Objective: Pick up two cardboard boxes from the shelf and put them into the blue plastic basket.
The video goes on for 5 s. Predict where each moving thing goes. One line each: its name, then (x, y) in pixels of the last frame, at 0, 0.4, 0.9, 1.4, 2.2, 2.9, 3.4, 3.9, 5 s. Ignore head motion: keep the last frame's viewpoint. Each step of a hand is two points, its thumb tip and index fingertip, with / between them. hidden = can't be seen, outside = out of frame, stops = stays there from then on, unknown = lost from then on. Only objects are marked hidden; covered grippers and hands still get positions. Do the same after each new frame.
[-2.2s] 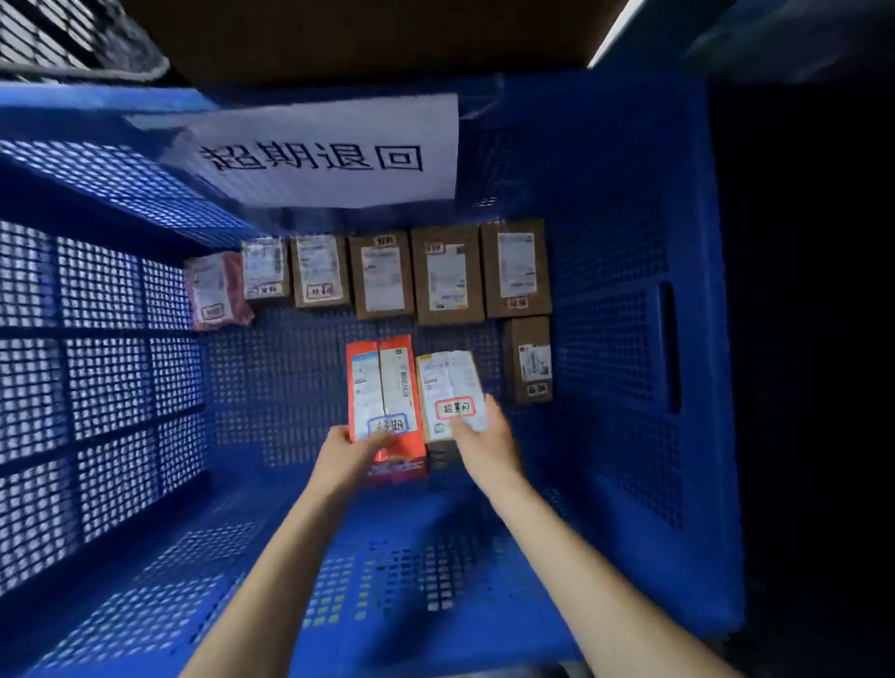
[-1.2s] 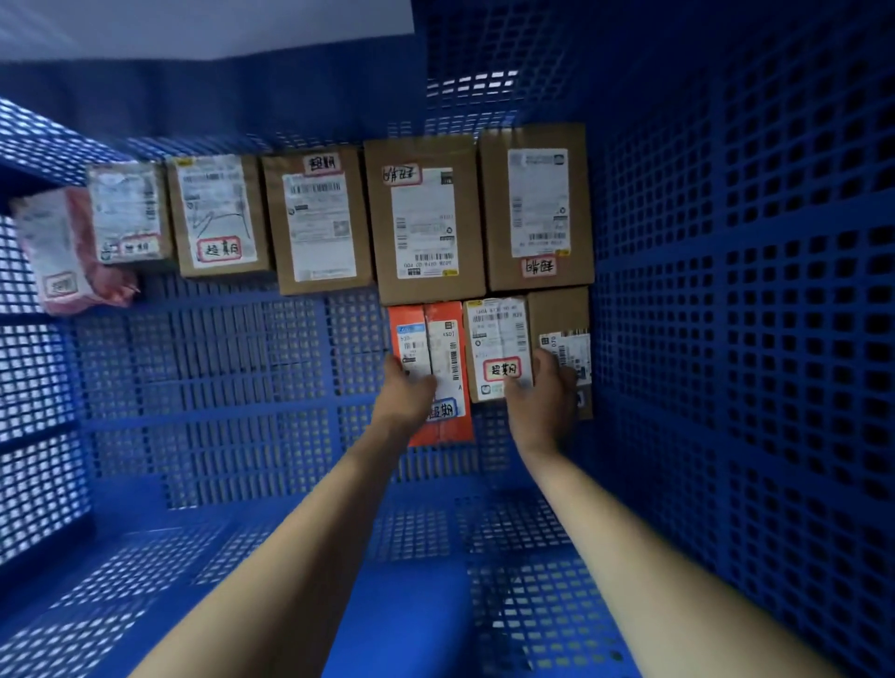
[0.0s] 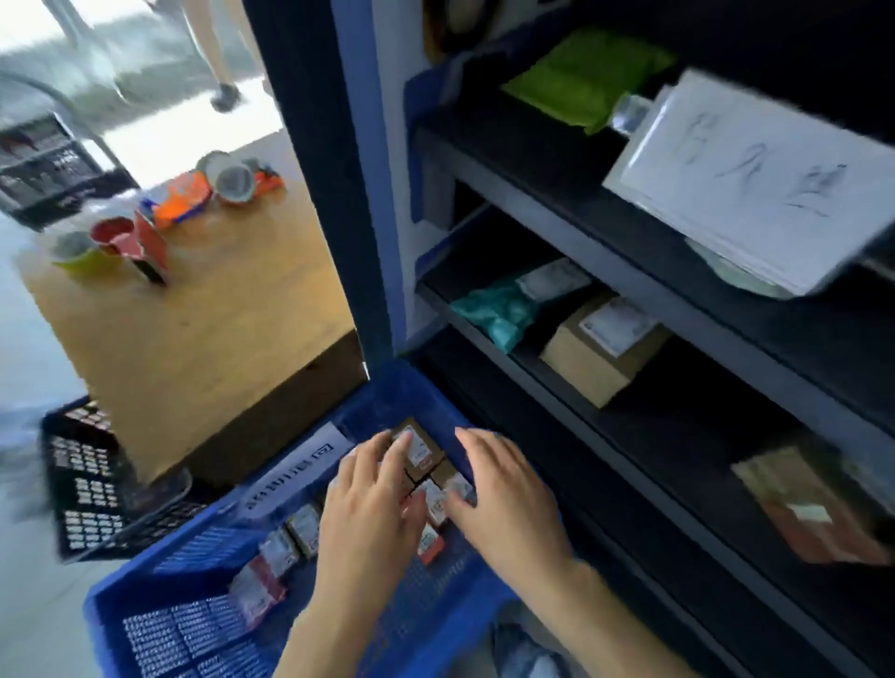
left hand: (420, 507)/(409, 441) outside/(713, 607) unknown
right hand: (445, 490)/(458, 426) outside unknown

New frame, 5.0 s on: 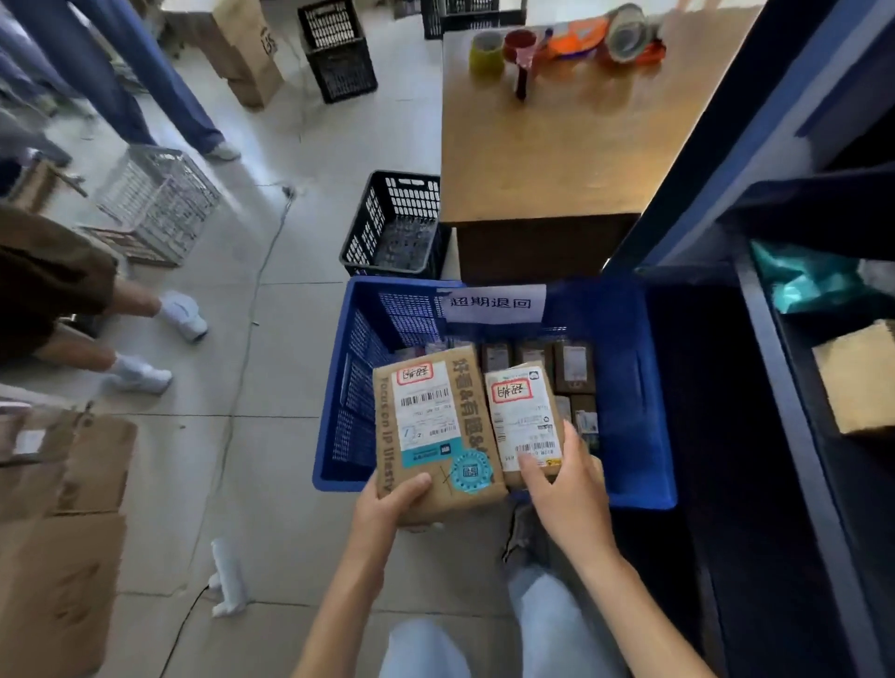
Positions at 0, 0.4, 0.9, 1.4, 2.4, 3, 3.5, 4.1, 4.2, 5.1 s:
large printed cardboard box with teal sticker: (436, 432) (470, 402) (464, 413) (463, 426) (457, 415) (467, 414) (468, 415) (469, 400) stops
small cardboard box with red-stamped label: (524, 421) (528, 406) (502, 421) (497, 416) (503, 413) stops
left hand: (437, 484)/(425, 460) (473, 414)/(455, 421) (459, 426)/(450, 422) (459, 441)/(451, 434) (451, 434)/(443, 423) (457, 431)/(451, 419) (460, 430)/(450, 421) (485, 396)/(474, 371) (492, 387)/(485, 356) outside
right hand: (525, 451)/(557, 416) (527, 421)/(535, 408) (500, 435)/(507, 428) (498, 424)/(504, 421) (500, 434)/(499, 412) (495, 434)/(496, 413) (502, 423)/(501, 406) (505, 386)/(507, 363) (511, 368)/(513, 343) outside

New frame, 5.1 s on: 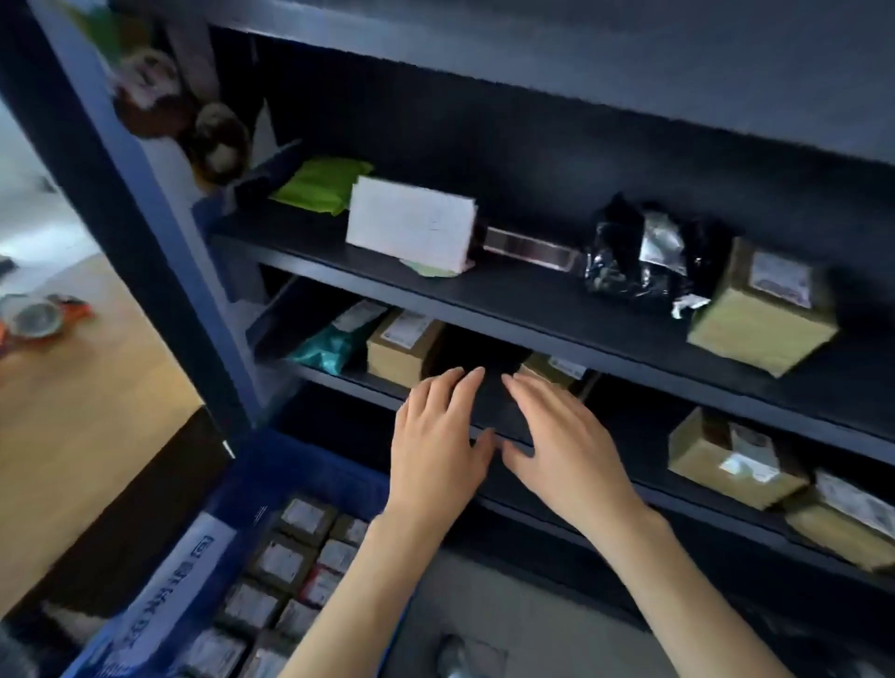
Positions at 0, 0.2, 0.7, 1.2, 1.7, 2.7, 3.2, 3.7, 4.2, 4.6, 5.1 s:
black plastic parcel: (652, 254) (652, 254) (652, 254) (652, 254) (648, 260) (581, 433) outside outside outside outside outside
plain cardboard box with yellow tape: (764, 305) (764, 305) (764, 305) (764, 305) (765, 305) (649, 393) outside outside outside outside outside
left hand: (490, 438)/(476, 372) (641, 457)/(643, 383) outside (768, 345)/(722, 297) (680, 272)/(600, 240) (627, 469)/(524, 483) outside outside outside outside outside
right hand: (498, 440)/(507, 374) (669, 462)/(700, 390) outside (871, 384)/(882, 344) (816, 292)/(838, 296) (728, 434)/(705, 376) outside/(431, 639) outside/(273, 630) outside/(221, 677) outside outside

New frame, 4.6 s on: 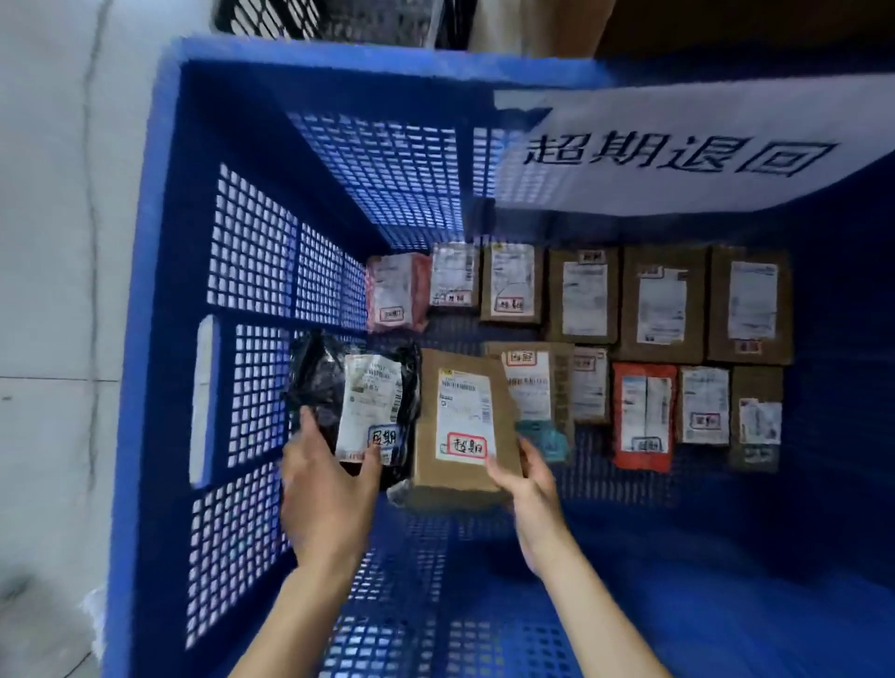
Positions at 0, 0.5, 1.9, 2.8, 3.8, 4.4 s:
black plastic parcel: (357, 404) (370, 371) (386, 370) (386, 370) hidden hidden
plain cardboard box with yellow tape: (463, 425) (436, 390) (450, 397) (450, 397) hidden hidden
left hand: (374, 441)/(298, 408) (385, 418)/(347, 384) (460, 486)/(456, 432) (768, 611)/(779, 417) unknown
right hand: (478, 460)/(498, 433) (455, 423)/(473, 394) (503, 467)/(505, 409) (808, 618)/outside unknown

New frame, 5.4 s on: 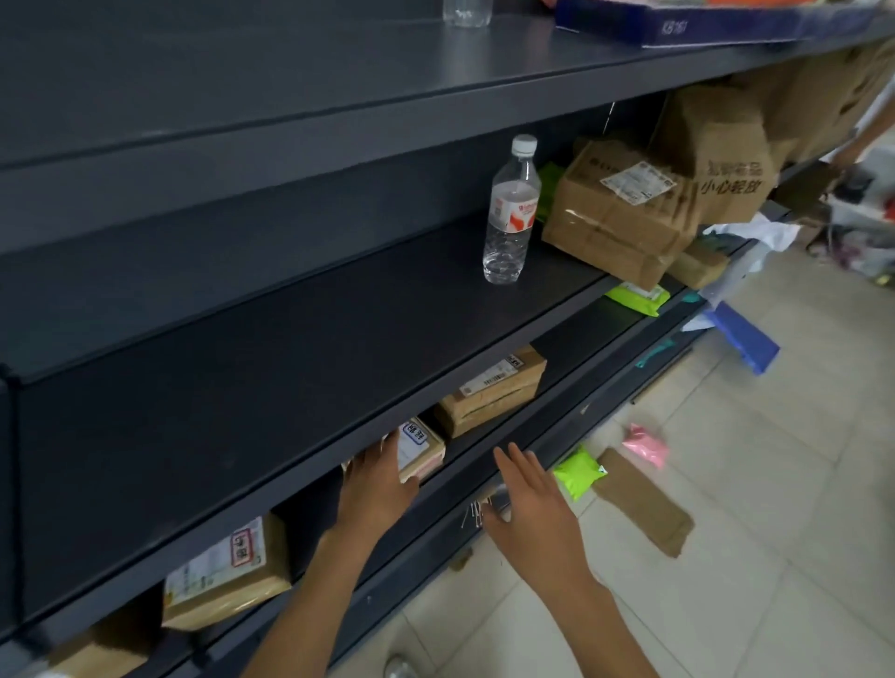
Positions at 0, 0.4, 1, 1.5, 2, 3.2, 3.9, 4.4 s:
short flat cardboard box with blue stamp: (407, 450) (400, 463) (382, 474) (405, 462) (399, 480) outside hidden hidden
long cardboard box with blue stamp: (489, 390) (489, 390) (489, 390) (496, 393) (490, 416) outside outside outside
left hand: (415, 483)/(394, 427) (433, 452)/(382, 431) (388, 464)/(373, 489) (414, 457)/(403, 475) (417, 485)/(408, 494) unknown
right hand: (483, 501)/(497, 441) (529, 439)/(528, 397) (544, 361)/(550, 351) (527, 356)/(526, 364) (531, 385)/(522, 379) outside outside outside

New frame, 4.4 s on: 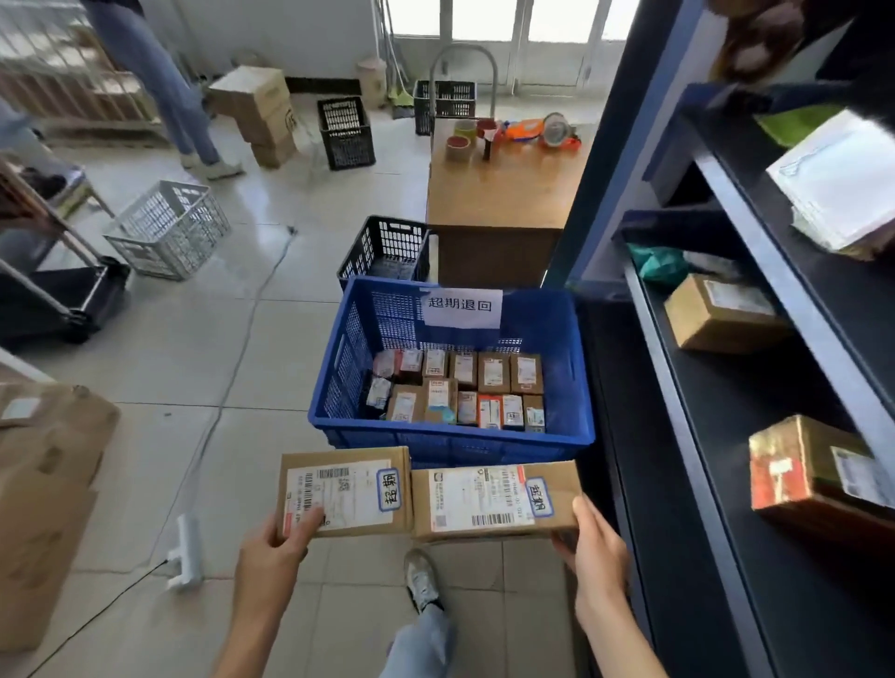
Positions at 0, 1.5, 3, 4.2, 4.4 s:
short flat cardboard box with blue stamp: (345, 492) (436, 425) (462, 460) (508, 307) hidden
long cardboard box with blue stamp: (496, 498) (501, 429) (515, 452) (540, 307) hidden
left hand: (321, 513)/(317, 509) (433, 415)/(432, 414) (454, 446)/(450, 440) (542, 287)/(550, 263) (561, 297)/(575, 276)
right hand: (575, 502)/(572, 492) (530, 427)/(532, 421) (516, 458)/(516, 442) (559, 294)/(583, 279) (569, 302)/(600, 293)

